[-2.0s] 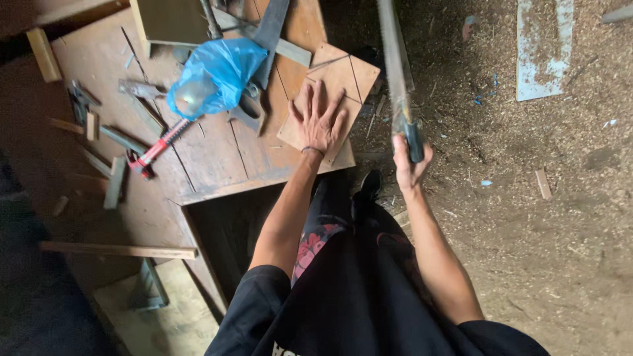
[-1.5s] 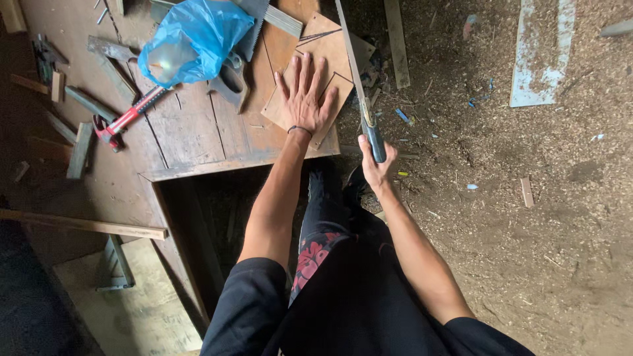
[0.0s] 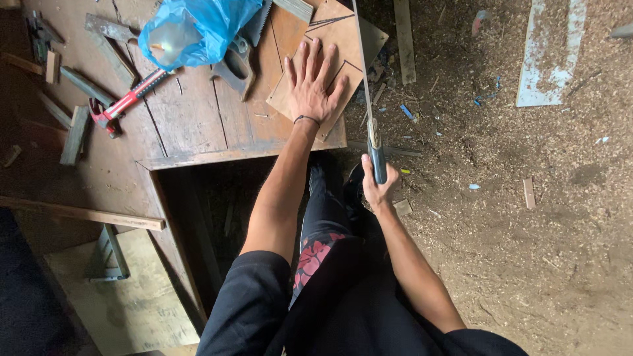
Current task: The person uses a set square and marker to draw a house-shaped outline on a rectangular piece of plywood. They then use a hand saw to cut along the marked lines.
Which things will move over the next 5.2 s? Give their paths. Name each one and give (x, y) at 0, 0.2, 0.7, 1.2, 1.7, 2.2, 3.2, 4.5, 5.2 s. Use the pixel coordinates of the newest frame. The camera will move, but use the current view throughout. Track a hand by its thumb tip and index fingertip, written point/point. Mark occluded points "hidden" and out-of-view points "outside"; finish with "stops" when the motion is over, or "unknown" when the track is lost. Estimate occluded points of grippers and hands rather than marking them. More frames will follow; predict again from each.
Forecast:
hand saw with dark grip: (369, 107) (367, 110) (380, 82) (366, 71) (369, 77) (358, 62) (362, 79) (369, 86) (352, 80)
left hand: (346, 77)/(333, 45) (343, 78)/(330, 45) (339, 79)/(328, 45) (333, 81)/(327, 52) stops
right hand: (366, 158)/(369, 172) (365, 164)/(367, 177) (378, 131)/(382, 135) (375, 114)/(381, 102) (377, 127)/(378, 134) (365, 110)/(383, 100) (372, 129)/(371, 130) (383, 142)/(380, 141) (371, 138)/(364, 140)

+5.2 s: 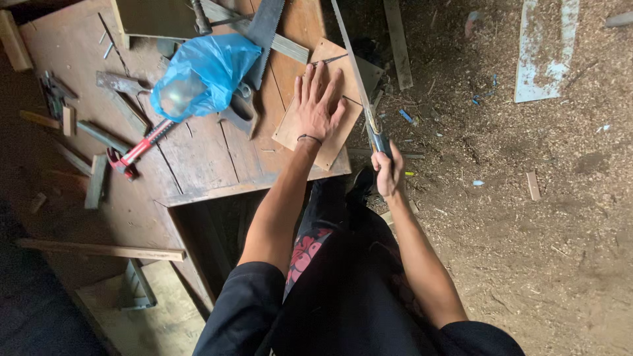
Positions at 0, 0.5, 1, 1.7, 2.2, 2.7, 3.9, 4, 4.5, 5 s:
hand saw with dark grip: (364, 97) (364, 102) (367, 113) (370, 122) (372, 120) (370, 112) (372, 110) (372, 113) stops
left hand: (341, 100)/(338, 69) (340, 96)/(336, 65) (344, 99)/(340, 69) (346, 100)/(341, 70) (346, 101)/(343, 70) (345, 95)/(341, 63) (347, 87)/(340, 55) (347, 89)/(340, 58) (342, 89)/(336, 57) (335, 86)/(333, 57)
right hand: (382, 152)/(376, 154) (373, 144)/(369, 149) (376, 156)/(371, 161) (377, 170)/(375, 177) (380, 166)/(375, 170) (378, 160)/(375, 162) (381, 159)/(378, 167) (383, 163)/(378, 165) (383, 169)/(381, 176) (383, 167)/(380, 172)

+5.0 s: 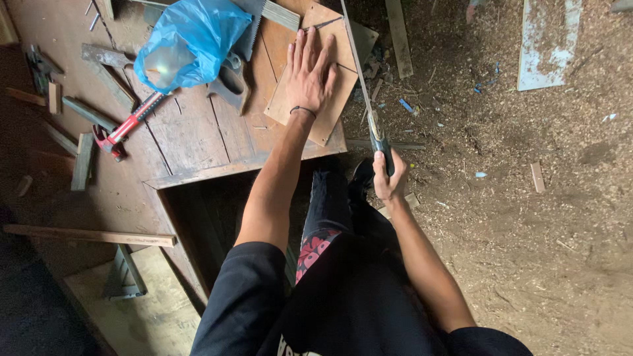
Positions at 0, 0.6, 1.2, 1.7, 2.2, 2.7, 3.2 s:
hand saw with dark grip: (367, 99) (367, 102) (359, 85) (355, 77) (360, 88) (362, 100) (364, 99)
left hand: (331, 66)/(330, 34) (328, 60)/(327, 29) (327, 59)/(325, 28) (322, 57)/(320, 25) stops
right hand: (379, 153)/(375, 159) (374, 155)/(375, 165) (363, 136)/(363, 146) (359, 128)/(361, 140) (365, 147)/(366, 156) (368, 155)/(371, 167) (371, 159)/(372, 171)

